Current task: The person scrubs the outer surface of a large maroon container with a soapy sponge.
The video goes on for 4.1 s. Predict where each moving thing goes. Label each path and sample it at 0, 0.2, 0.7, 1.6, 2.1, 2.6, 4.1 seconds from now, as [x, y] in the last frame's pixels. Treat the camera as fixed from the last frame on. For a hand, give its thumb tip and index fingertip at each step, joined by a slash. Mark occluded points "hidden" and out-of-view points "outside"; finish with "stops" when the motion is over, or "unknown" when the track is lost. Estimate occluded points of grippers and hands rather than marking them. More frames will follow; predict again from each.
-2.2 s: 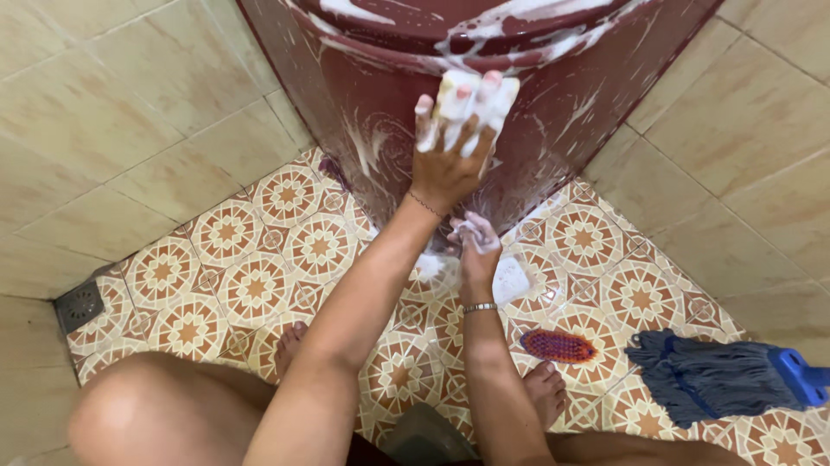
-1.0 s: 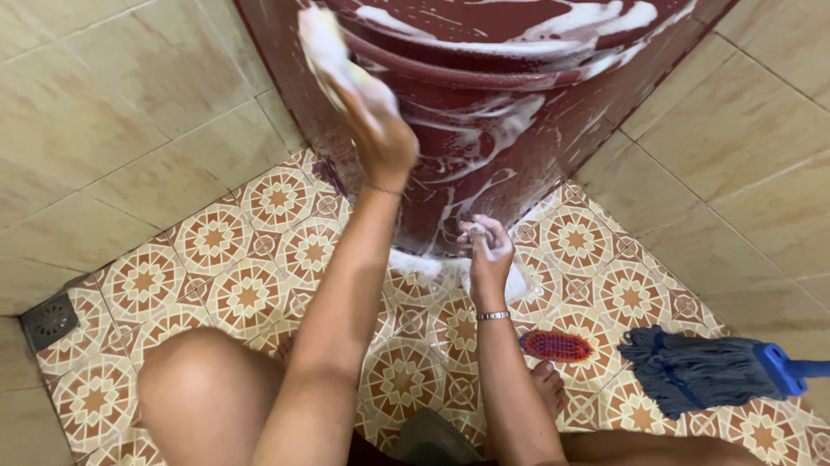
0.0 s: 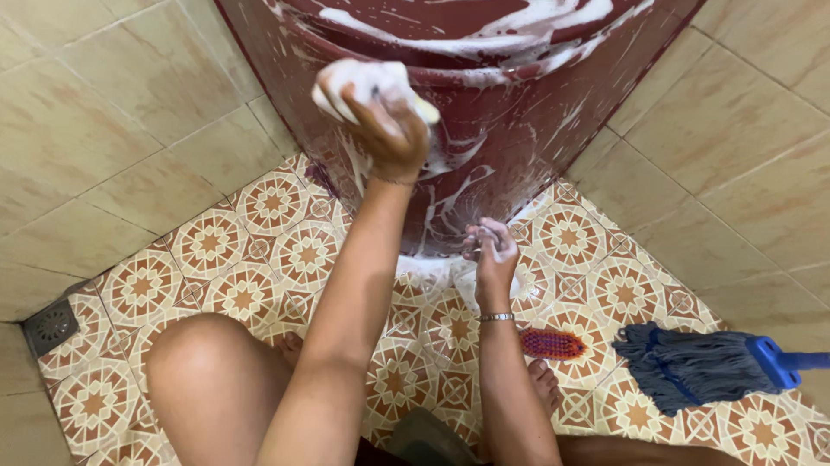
yellow and green soapy sponge: [386, 93] [376, 85] [347, 128] [417, 128] [444, 91] [415, 81] [398, 113]
left hand: [394, 99]/[358, 76] [375, 87]/[363, 73] [324, 117]/[327, 112] [420, 123]/[368, 85] [457, 91]/[426, 35] [431, 77]/[382, 29] [420, 135]/[396, 115]

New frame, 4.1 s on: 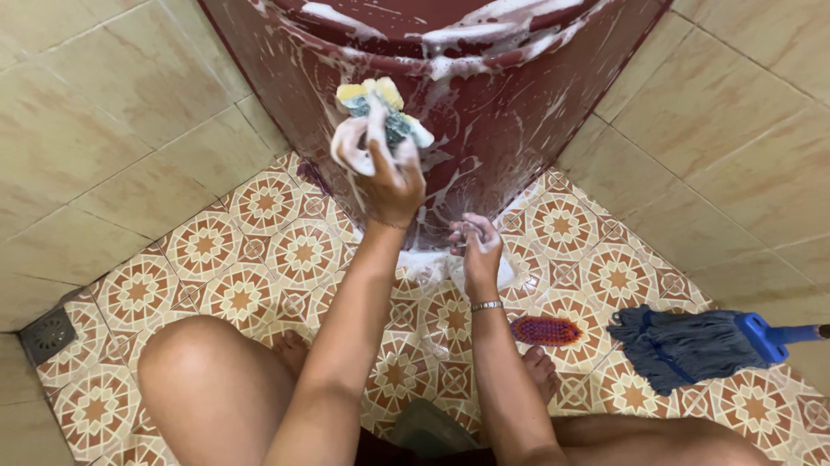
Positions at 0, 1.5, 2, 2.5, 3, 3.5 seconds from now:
yellow and green soapy sponge: [381, 111] [435, 48] [420, 133] [558, 68] [491, 90] [366, 54]
left hand: [404, 133]/[380, 114] [443, 102]/[431, 73] [439, 156]/[427, 128] [529, 118]/[562, 93] [486, 128]/[501, 111] [407, 93]/[365, 55]
right hand: [468, 225]/[464, 217] [465, 229]/[461, 220] [460, 229]/[456, 222] [458, 231]/[453, 224] [460, 221]/[457, 215] [497, 172]/[509, 153]

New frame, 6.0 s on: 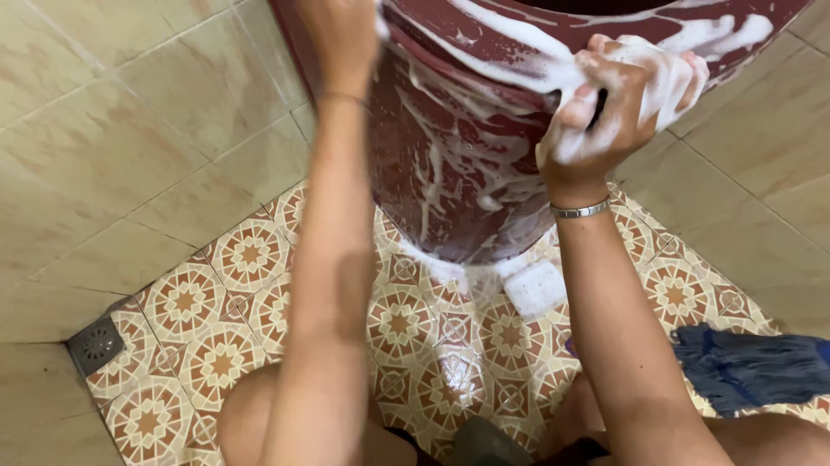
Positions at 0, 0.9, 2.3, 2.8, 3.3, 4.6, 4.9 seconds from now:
yellow and green soapy sponge: hidden [469, 23] hidden hidden hidden hidden [385, 5]
left hand: outside/[352, 0] [480, 35]/[477, 11] [461, 35]/[450, 29] unknown
right hand: [581, 93]/[579, 73] [593, 83]/[593, 67] [584, 77]/[590, 61] [574, 87]/[583, 64] [574, 87]/[578, 65] [596, 125]/[601, 99] [592, 83]/[593, 70]

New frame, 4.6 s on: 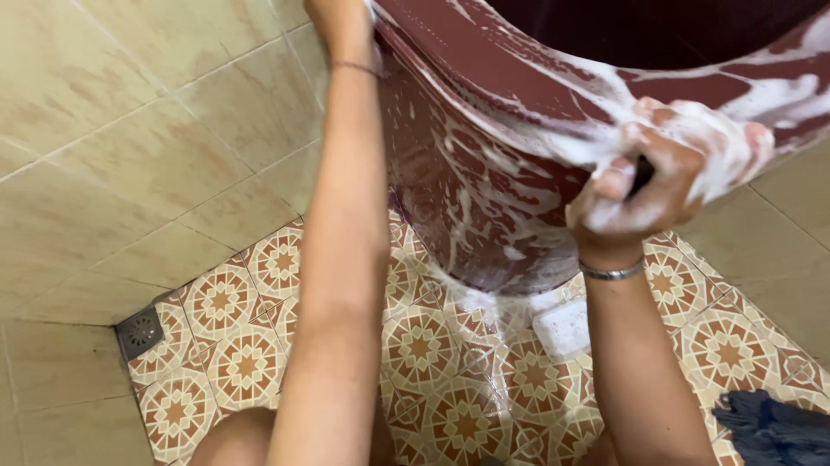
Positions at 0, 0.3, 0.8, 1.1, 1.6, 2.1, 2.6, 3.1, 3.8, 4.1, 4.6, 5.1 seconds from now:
yellow and green soapy sponge: hidden [416, 36] [606, 206] [601, 205] [649, 192] [590, 255] [583, 290] [566, 304] [649, 217] [720, 143] [678, 197] [567, 239]
right hand: [629, 166]/[637, 136] [626, 123]/[629, 105] [637, 237]/[634, 221] [616, 244]/[621, 219] [634, 210]/[651, 197] [583, 261]/[592, 254] [581, 284]/[592, 280] [561, 312]/[569, 299] [638, 236]/[662, 217] [693, 173]/[733, 151] [666, 205]/[695, 194] [562, 250]/[585, 244]

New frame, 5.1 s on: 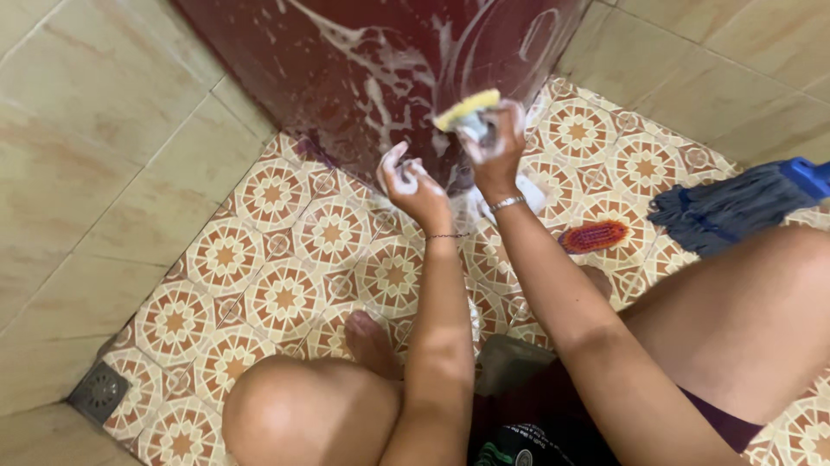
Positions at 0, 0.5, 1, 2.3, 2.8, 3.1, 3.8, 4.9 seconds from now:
yellow and green soapy sponge: [469, 114] [509, 23] [451, 157] [421, 199] [385, 101] [417, 16] [390, 89] [453, 38]
left hand: [411, 166]/[401, 148] [385, 164]/[381, 151] [438, 167]/[435, 153] [404, 201]/[407, 190] [417, 128]/[378, 108] [467, 58]/[435, 18] [403, 77]/[353, 69] [468, 47]/[470, 10]
right hand: [468, 126]/[486, 113] [497, 45]/[526, 18] [450, 175]/[449, 153] [434, 216]/[423, 190] [454, 165]/[439, 143] [486, 157]/[478, 144] [495, 156]/[488, 140] [503, 143]/[499, 127]

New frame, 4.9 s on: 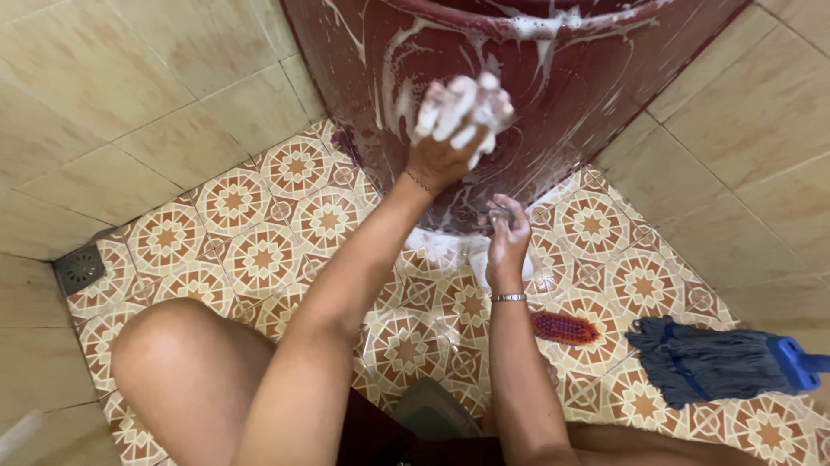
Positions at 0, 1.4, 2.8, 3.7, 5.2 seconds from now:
yellow and green soapy sponge: [475, 110] [489, 85] [361, 87] [358, 69] [389, 145]
left hand: [487, 122]/[496, 93] [502, 91]/[505, 50] [382, 99]/[338, 56] [382, 106]/[352, 69] [414, 149]/[363, 107]
right hand: [496, 216]/[498, 201] [548, 136]/[558, 113] [561, 112]/[575, 65] [612, 122]/[617, 79] [633, 120]/[609, 126]

